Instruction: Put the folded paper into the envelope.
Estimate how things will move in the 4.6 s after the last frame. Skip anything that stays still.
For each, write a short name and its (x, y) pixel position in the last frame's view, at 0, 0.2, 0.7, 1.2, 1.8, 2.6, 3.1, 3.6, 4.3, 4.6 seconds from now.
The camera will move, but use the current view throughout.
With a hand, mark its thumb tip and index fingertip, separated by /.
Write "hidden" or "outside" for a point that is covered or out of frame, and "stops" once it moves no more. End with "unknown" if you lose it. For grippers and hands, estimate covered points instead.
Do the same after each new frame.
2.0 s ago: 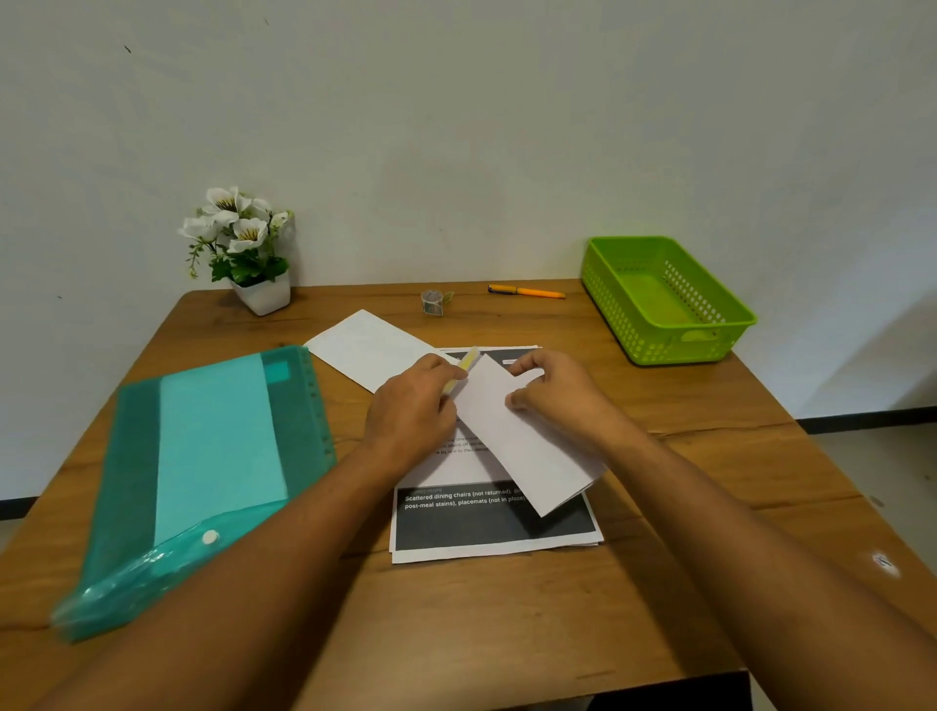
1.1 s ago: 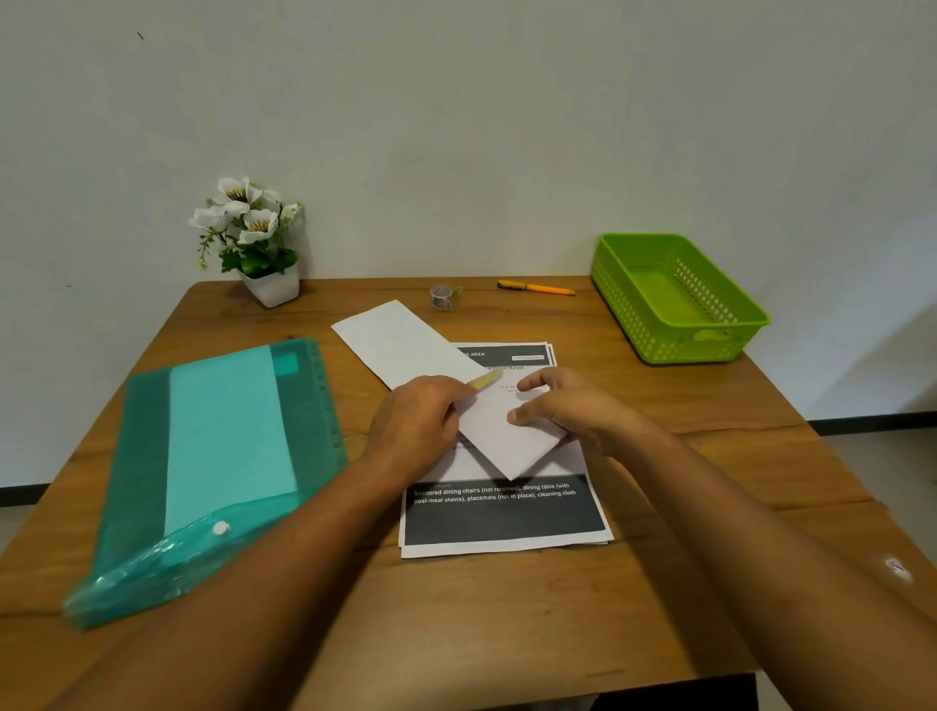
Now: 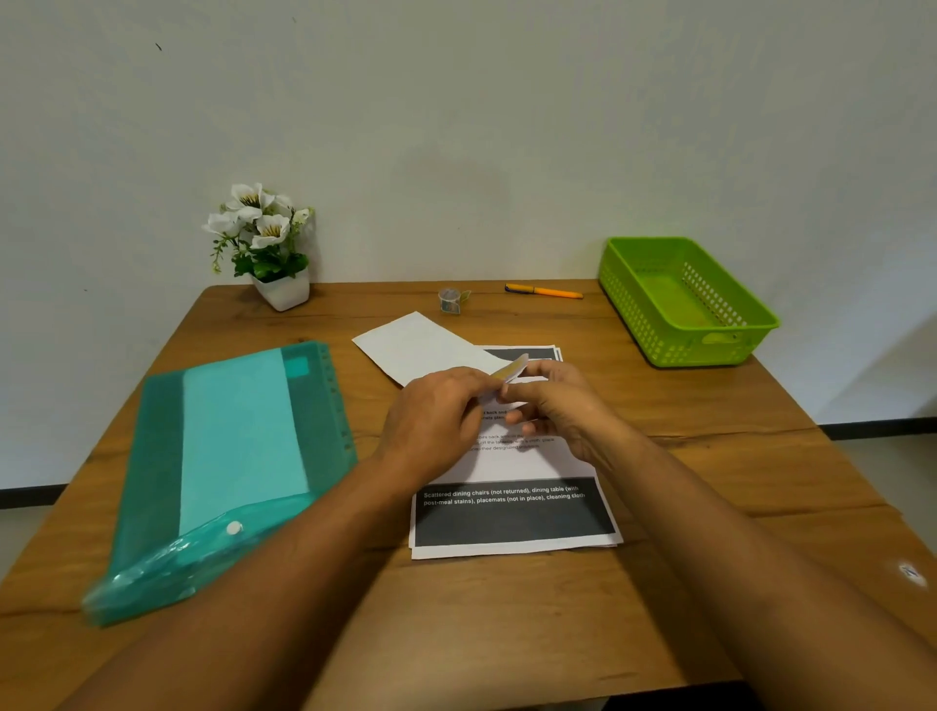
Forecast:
white envelope: (435, 356) (430, 356) (423, 337) (449, 257) (474, 318) (471, 331) (463, 317) (516, 307) (572, 401) (565, 417)
left hand: (475, 396)/(498, 377) (475, 393)/(499, 372) (491, 348)/(496, 308) (413, 159)/(424, 156) (437, 199)/(430, 193) (450, 222)/(457, 216) (436, 198)/(439, 194) (441, 208)/(420, 234) (483, 445)/(457, 379) (454, 411)/(447, 356)
right hand: (500, 398)/(505, 384) (502, 389)/(501, 384) (502, 345)/(492, 341) (498, 97)/(485, 138) (507, 216)/(515, 194) (484, 216)/(482, 220) (517, 198)/(514, 205) (535, 191)/(530, 169) (557, 335)/(542, 335) (536, 357)/(517, 361)

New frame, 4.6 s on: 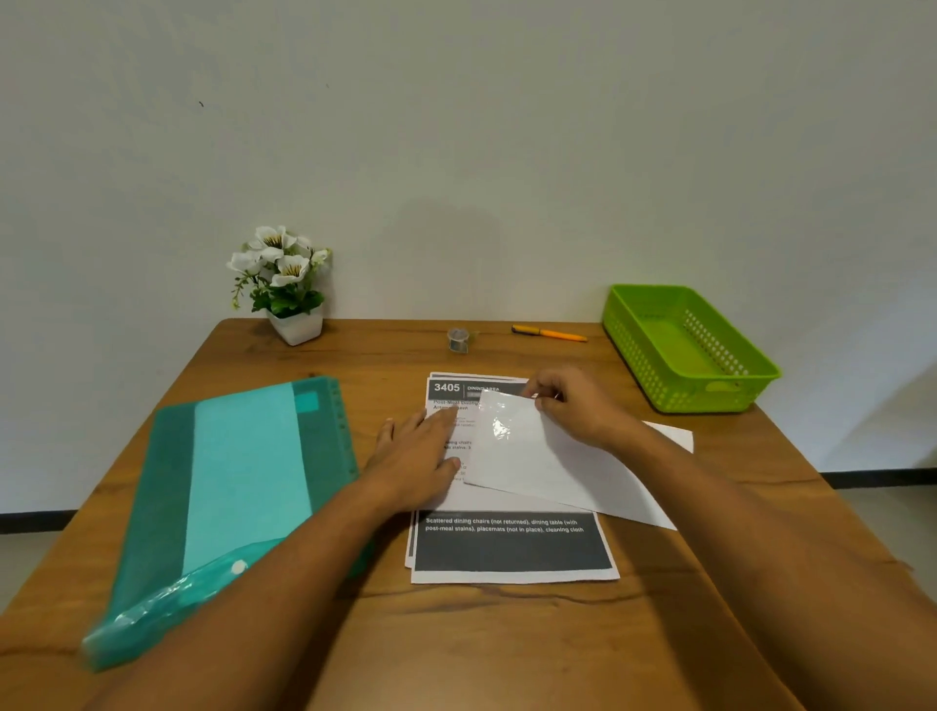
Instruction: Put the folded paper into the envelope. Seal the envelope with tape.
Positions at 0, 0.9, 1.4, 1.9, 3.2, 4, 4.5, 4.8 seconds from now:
white envelope: (571, 462) (582, 461) (578, 461) (580, 465) (518, 452) (525, 458) stops
small tape roll: (458, 340) (458, 340) (458, 340) (458, 340) (458, 340) (465, 337) (481, 353) (502, 383)
printed sheet numbered 3405: (505, 495) (491, 477) stops
left hand: (461, 452)/(455, 397) (463, 495)/(464, 490) (463, 494)/(465, 492) (462, 495)/(465, 490) (456, 452)/(457, 418) (470, 337)/(467, 336) (490, 355)/(481, 363) (510, 386)/(491, 396)
right hand: (543, 401)/(525, 404) (474, 444)/(466, 443) (468, 430)/(461, 430) (472, 452)/(462, 452) (564, 434)/(586, 399) (564, 432)/(587, 396) (555, 428)/(575, 399) (515, 388)/(516, 383)

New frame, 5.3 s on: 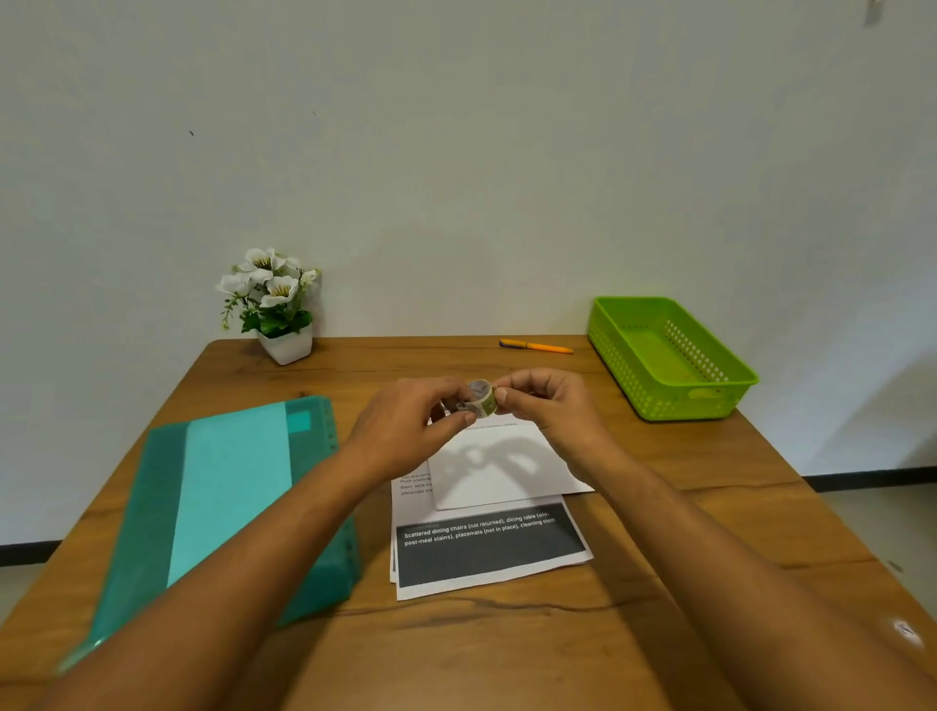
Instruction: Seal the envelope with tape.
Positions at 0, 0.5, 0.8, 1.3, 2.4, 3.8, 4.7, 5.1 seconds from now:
white envelope: (517, 462) (517, 462) (517, 462) (517, 462) (517, 462) (546, 456) stops
small tape roll: (479, 397) (479, 395) (476, 398) (464, 391) (453, 354) stops
piece of green tape: hidden hidden hidden (481, 396) (523, 429) (573, 428) stops
left hand: (476, 412)/(476, 405) (459, 424)/(479, 399) (472, 408)/(473, 408) (467, 394)/(455, 403) (455, 351)/(452, 354) (554, 463)/(551, 435) stops
right hand: (499, 396)/(494, 391) (496, 388)/(493, 386) (494, 392)/(492, 392) (494, 398)/(493, 403) (529, 431)/(531, 428) (572, 426)/(588, 428) (574, 418)/(597, 426) (575, 436)/(583, 427)

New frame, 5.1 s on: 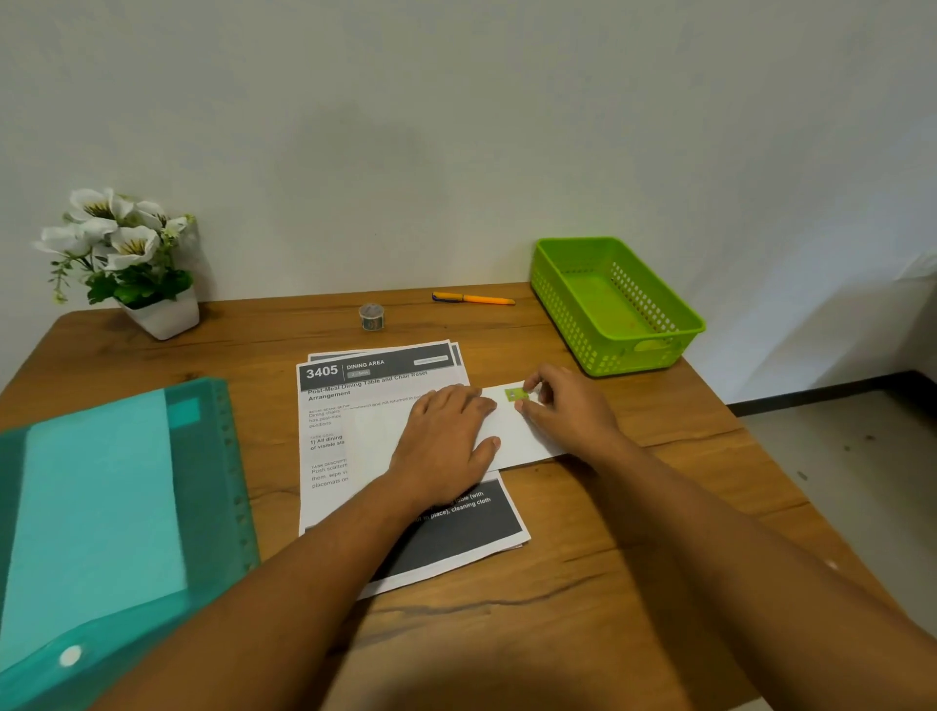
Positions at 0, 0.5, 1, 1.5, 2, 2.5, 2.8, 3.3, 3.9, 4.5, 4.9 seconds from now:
white envelope: (490, 431) (468, 433) (469, 431) (468, 433) (465, 433) (466, 434) (467, 433) (476, 432) (451, 430) (458, 371) (577, 287)
piece of green tape: (517, 394) (516, 391) (515, 391) (517, 393) (514, 391) (521, 391) (513, 394) (516, 393) (518, 390) (548, 356) (667, 302)
left hand: (494, 435)/(491, 400) (505, 413)/(502, 388) (505, 413)/(500, 383) (505, 413)/(495, 378) (504, 413)/(495, 379) (505, 413)/(495, 380) (505, 413)/(494, 379) (478, 395)/(480, 349) (372, 425)/(370, 407) (349, 386)/(358, 381) (464, 230)/(461, 218)
right hand: (517, 401)/(526, 390) (527, 408)/(527, 380) (523, 408)/(524, 381) (525, 419)/(512, 397) (522, 411)/(528, 381) (519, 412)/(511, 383) (522, 411)/(526, 383) (518, 430)/(543, 382) (530, 425)/(563, 370) (554, 386)/(550, 373) (665, 351)/(661, 351)

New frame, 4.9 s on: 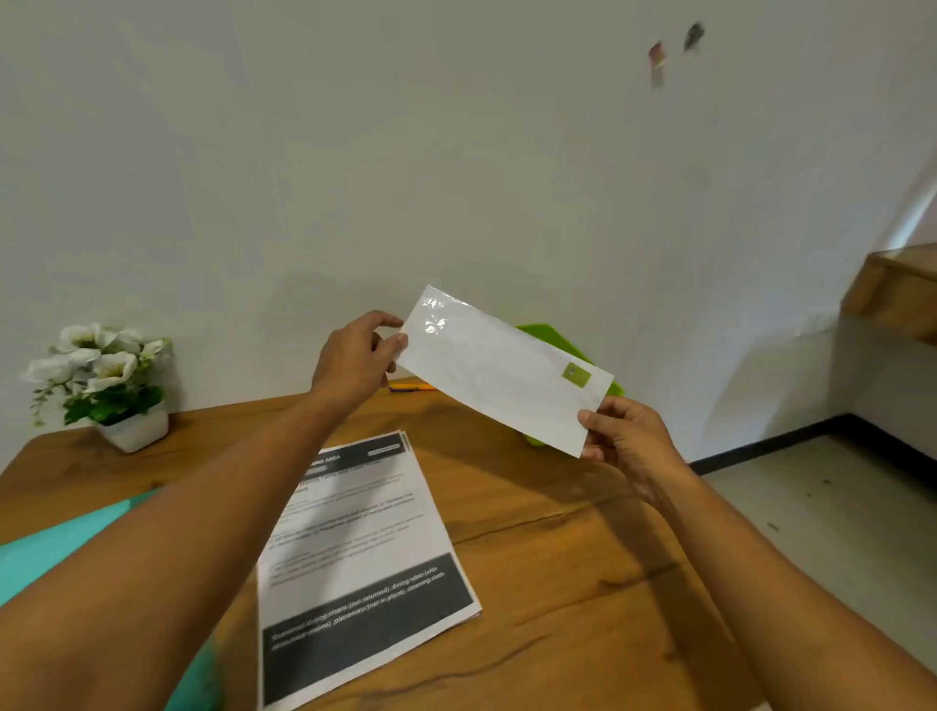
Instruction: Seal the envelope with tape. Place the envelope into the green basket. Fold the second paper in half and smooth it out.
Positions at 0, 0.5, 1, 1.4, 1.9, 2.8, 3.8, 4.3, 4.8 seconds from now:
white envelope: (502, 369) (570, 368) (553, 384) stops
piece of green tape: (575, 375) (618, 379) (593, 392) stops
printed sheet numbered 3405: (351, 550) (351, 550) (351, 550) (351, 550) (351, 550) (369, 547) (357, 558) (364, 566) (378, 561)
left hand: (402, 332)/(400, 322) (548, 420)/(544, 380) (543, 437)/(541, 393) (398, 469)/(395, 431) (324, 508)/(314, 467) (312, 480)/(302, 453) (326, 466)/(329, 451) (317, 482)/(313, 479) (337, 494)/(330, 487)
right hand: (581, 416)/(579, 417) (602, 402)/(607, 401) (576, 396)/(579, 413) (451, 435)/(474, 451) (320, 512)/(321, 472) (391, 474)/(397, 435) (365, 467)/(356, 460) (388, 469)/(390, 464) (370, 490)/(383, 462)

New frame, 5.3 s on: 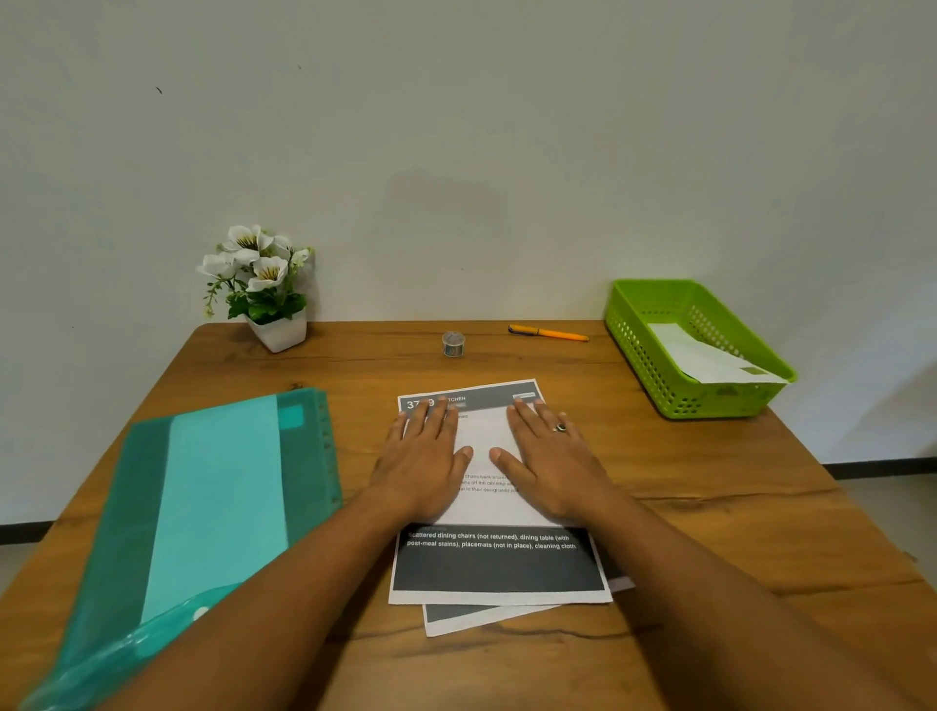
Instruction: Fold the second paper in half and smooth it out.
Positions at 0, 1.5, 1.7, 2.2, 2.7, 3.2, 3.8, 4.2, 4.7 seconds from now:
printed sheet numbered 3405: (490, 501) (498, 497) (497, 499) (502, 510) (495, 467) (480, 471) (496, 465) stops
left hand: (468, 443)/(452, 399) (479, 435)/(473, 414) (471, 439)/(477, 416) (442, 439)/(455, 431) (461, 442)/(480, 405) (474, 451)/(474, 411) (464, 452)/(442, 408) (464, 449)/(450, 401) (470, 453)/(464, 404)
right hand: (497, 447)/(512, 402) (498, 437)/(489, 411) (506, 437)/(493, 423) (552, 439)/(548, 434) (516, 444)/(521, 407) (484, 451)/(482, 419) (532, 448)/(543, 408) (530, 446)/(543, 406) (509, 465)/(513, 381)

